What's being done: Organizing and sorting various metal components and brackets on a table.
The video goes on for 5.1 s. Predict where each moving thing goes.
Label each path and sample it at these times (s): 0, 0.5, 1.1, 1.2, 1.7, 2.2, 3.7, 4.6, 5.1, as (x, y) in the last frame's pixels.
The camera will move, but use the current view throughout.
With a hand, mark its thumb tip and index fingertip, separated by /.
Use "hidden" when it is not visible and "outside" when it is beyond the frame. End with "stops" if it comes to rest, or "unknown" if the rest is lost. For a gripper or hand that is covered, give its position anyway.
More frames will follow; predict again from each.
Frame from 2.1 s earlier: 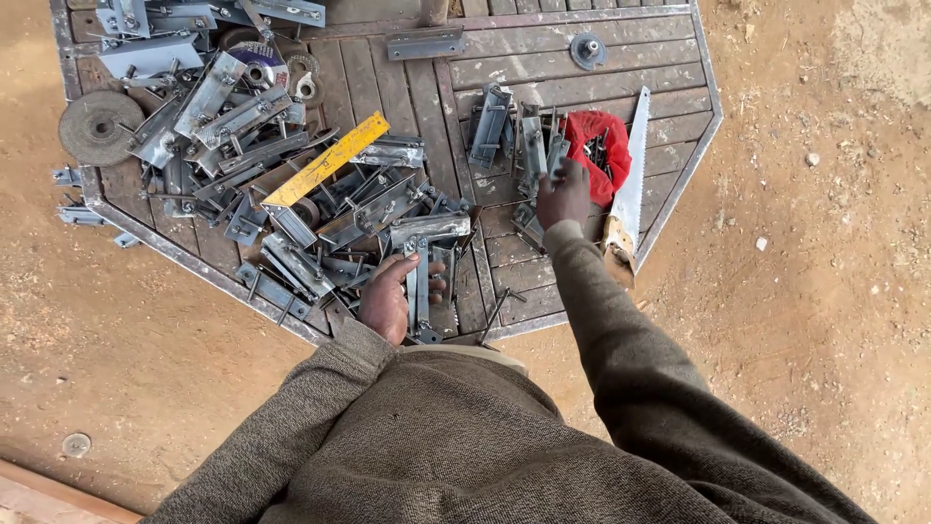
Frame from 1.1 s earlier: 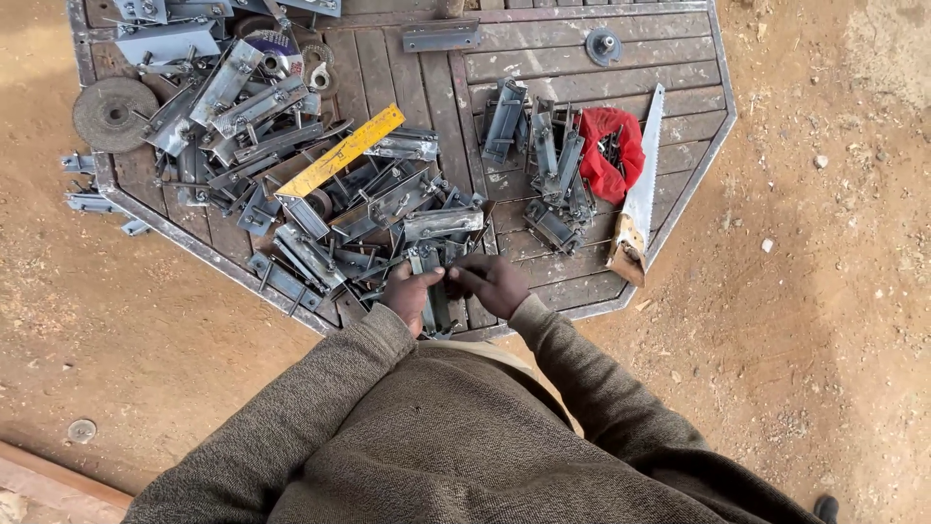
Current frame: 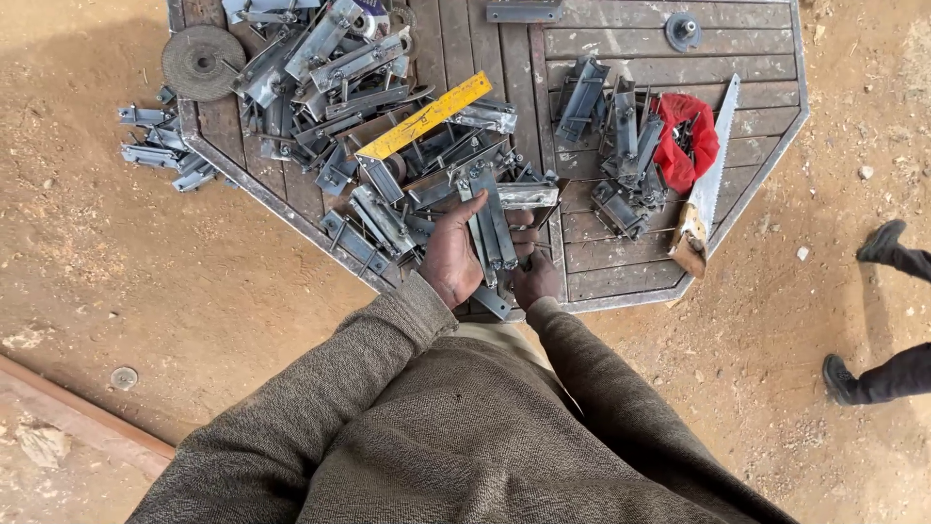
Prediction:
grey steel bracket with bolts: (480, 226) (418, 264) (436, 250) (441, 244) (457, 217) (458, 129) outside (203, 6) (203, 6)
dark steel bracket with bolts: (499, 229) (528, 257) (474, 243) (480, 241) (587, 139) (577, 145) (572, 156) stops
dark angle bracket with bolts: hidden hidden hidden hidden hidden hidden (489, 172) (485, 168) (513, 105)
left hand: (492, 197)/(505, 192) (424, 220)/(424, 251) (461, 244)/(452, 252) (463, 243)/(451, 252) (475, 224)/(471, 224) (474, 141)/(460, 137) outside (474, 167)/(467, 163) (516, 114)/(515, 115)
right hand: (514, 266)/(523, 262) (524, 246)/(528, 240) (461, 246)/(464, 230) (466, 242)/(472, 230) (578, 147)/(601, 133) (572, 166)/(587, 160) (535, 179)/(554, 173) (500, 167)/(536, 193) (517, 186)/(558, 200)

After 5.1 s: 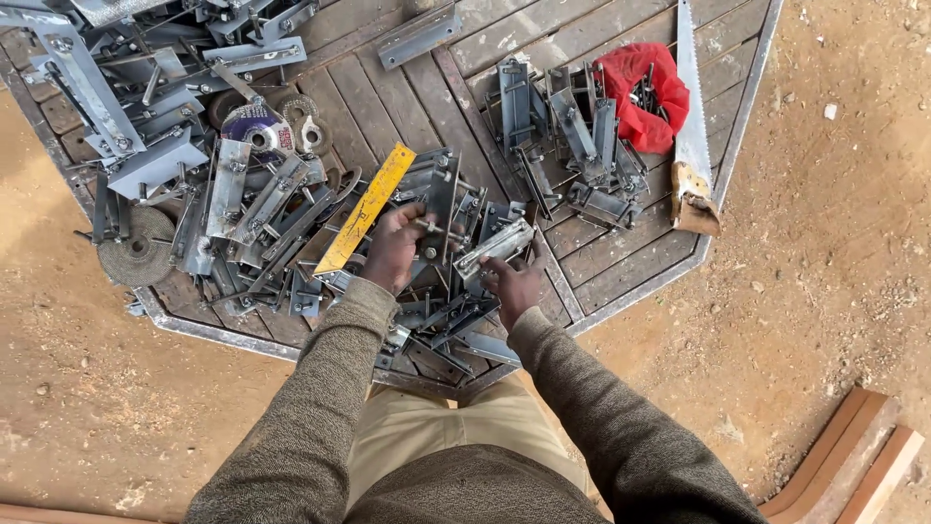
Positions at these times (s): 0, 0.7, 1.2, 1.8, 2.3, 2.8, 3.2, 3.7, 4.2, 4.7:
yellow try square: (365, 210) (365, 210) (365, 210) (365, 210) (365, 210) (365, 210) (365, 210) (358, 208) (14, 180) (106, 180)
dark angle bracket with bolts: (439, 204) (498, 149) (507, 103) (531, 103) (493, 106) stops
welded steel bracket with two bolts: (493, 249) (566, 240) (561, 274) (549, 273) (527, 278) (504, 287) (492, 290) (479, 296) (463, 303) (447, 333)
left hand: (445, 217)/(445, 216) (515, 159)/(503, 149) (509, 134)/(495, 111) (528, 150)/(511, 93) (463, 169)/(451, 141) (355, 188)/(322, 144) (359, 202)/(339, 154) (338, 219)/(345, 204) outside/(2, 192) (99, 189)/(96, 177)
right hand: (484, 260)/(535, 244) (574, 252)/(570, 224) (579, 262)/(541, 239) (563, 259)/(520, 245) (533, 262)/(497, 259) (504, 275)/(470, 270) (488, 279)/(460, 278) (469, 288)/(442, 287) (448, 306)/(429, 303) (432, 335)/(422, 342)

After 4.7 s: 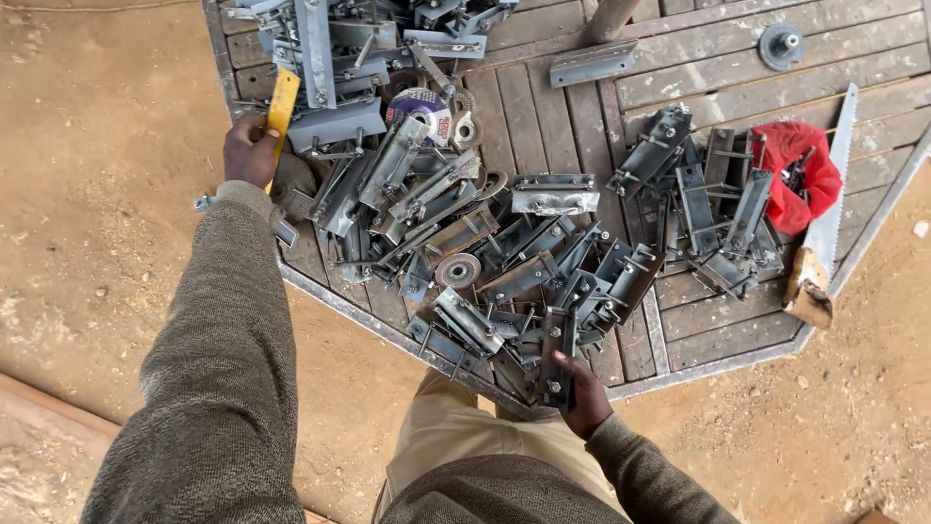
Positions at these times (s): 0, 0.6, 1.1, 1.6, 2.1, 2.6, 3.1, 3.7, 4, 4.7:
yellow try square: (278, 124) (269, 142) stops
welded steel bracket with two bolts: (557, 357) (566, 334) (588, 353) (589, 348) (602, 352) (671, 326) (737, 269) (773, 212) (725, 200) (713, 214)
shiny silver angle bracket: (554, 199) (554, 199) (568, 196) (591, 172) (684, 161) (686, 171) (673, 172) stops
left hand: (275, 132)/(274, 119) (420, 127)/(406, 107) (568, 227)/(566, 188) (605, 174)/(594, 164) (708, 177)/(692, 152) (665, 213)/(676, 183) (593, 291)/(585, 270) (579, 331)/(554, 300) (576, 327)/(555, 302) (590, 329)/(558, 305)
right hand: (555, 356)/(537, 359) (569, 331)/(548, 326) (591, 347)/(575, 338) (597, 342)/(572, 339) (604, 340)/(580, 335) (715, 312)/(666, 298) (772, 256)/(759, 239) (791, 211)/(824, 209) (717, 215)/(739, 198) (620, 319)/(633, 310)

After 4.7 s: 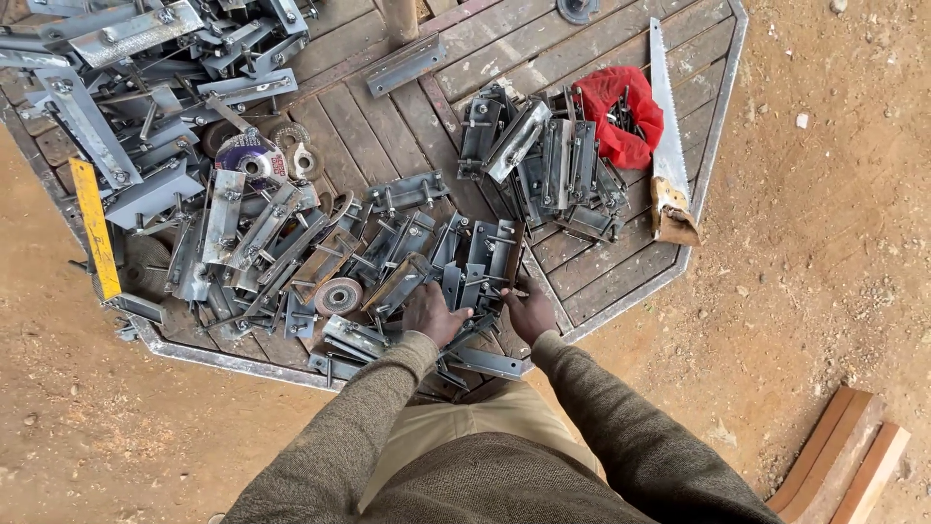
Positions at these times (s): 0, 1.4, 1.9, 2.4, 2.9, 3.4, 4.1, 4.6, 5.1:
blue-grey angle bracket with bolts: (458, 287) (431, 292) (442, 319) (425, 310) (440, 316) (432, 323) (347, 394) (333, 405) (375, 376)
wide blue-grey angle bracket: (482, 247) (482, 247) (482, 247) (482, 247) (482, 247) (482, 247) (480, 251) (466, 262) (452, 311)
left hand: (470, 310)/(438, 296) (441, 289)/(419, 282) (451, 310)/(439, 300) (425, 293)/(418, 291) (426, 290)/(439, 292) (422, 298)/(426, 298) (352, 361)/(360, 352) (341, 369)/(350, 363) (406, 369)/(399, 355)
right hand: (503, 291)/(517, 278) (528, 204)/(536, 212) (541, 211)/(541, 220) (553, 229)/(549, 233) (512, 260)/(518, 257) (494, 279)/(493, 276) (452, 314)/(462, 314) (462, 306)/(461, 305) (455, 339)/(432, 328)

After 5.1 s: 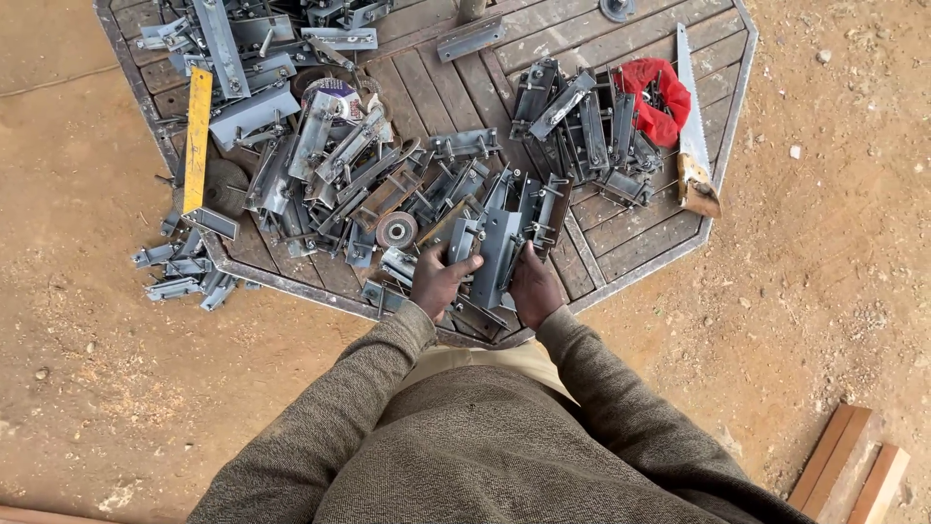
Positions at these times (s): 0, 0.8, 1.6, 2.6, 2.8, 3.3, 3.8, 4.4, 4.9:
blue-grey angle bracket with bolts: (461, 250) (472, 264) (433, 265) (367, 199) (300, 164) outside outside outside outside
wide blue-grey angle bracket: (496, 256) (491, 276) (452, 272) (386, 193) (317, 155) outside outside outside outside
left hand: (483, 256)/(471, 252) (501, 267)/(486, 259) (468, 254)/(449, 252) (405, 182)/(376, 184) (320, 135)/(298, 137) outside outside outside outside
right hand: (524, 239)/(502, 232) (525, 258)/(509, 253) (461, 283)/(462, 253) (391, 236)/(393, 180) (323, 189)/(329, 135) (75, 1)/outside outside outside outside

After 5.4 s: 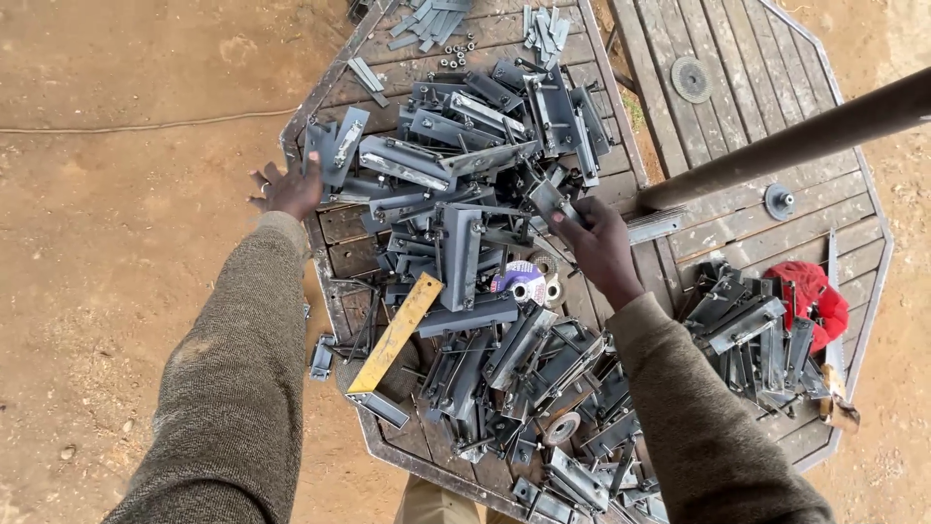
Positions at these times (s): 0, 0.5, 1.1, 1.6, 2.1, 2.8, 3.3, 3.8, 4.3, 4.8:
steel angle bracket with long bolts: (554, 205) (611, 237) (595, 307) (595, 347) (643, 367) (793, 424) (861, 460) (873, 432) (834, 437) (863, 377)
long blue-grey angle bracket: (460, 258) (460, 258) (460, 258) (501, 266) (518, 216) (598, 259) (542, 215) (533, 229) stops
left hand: (313, 151)/(300, 162) (326, 161)/(295, 153) (489, 272)/(442, 255) (521, 290)/(483, 261) (511, 245)/(514, 194) (594, 285)/(593, 251) (535, 244)/(533, 204) (694, 333)/(692, 306) (676, 406)/(662, 383) (678, 438)/(671, 424)
right hand: (553, 219)/(563, 213) (622, 217)/(626, 223) (606, 292)/(607, 296) (620, 336)/(618, 340) (674, 346)/(641, 341) (808, 413)/(770, 393) (886, 456)/(835, 424) (899, 426)/(860, 399) (870, 433)/(834, 413) (860, 374)/(872, 361)

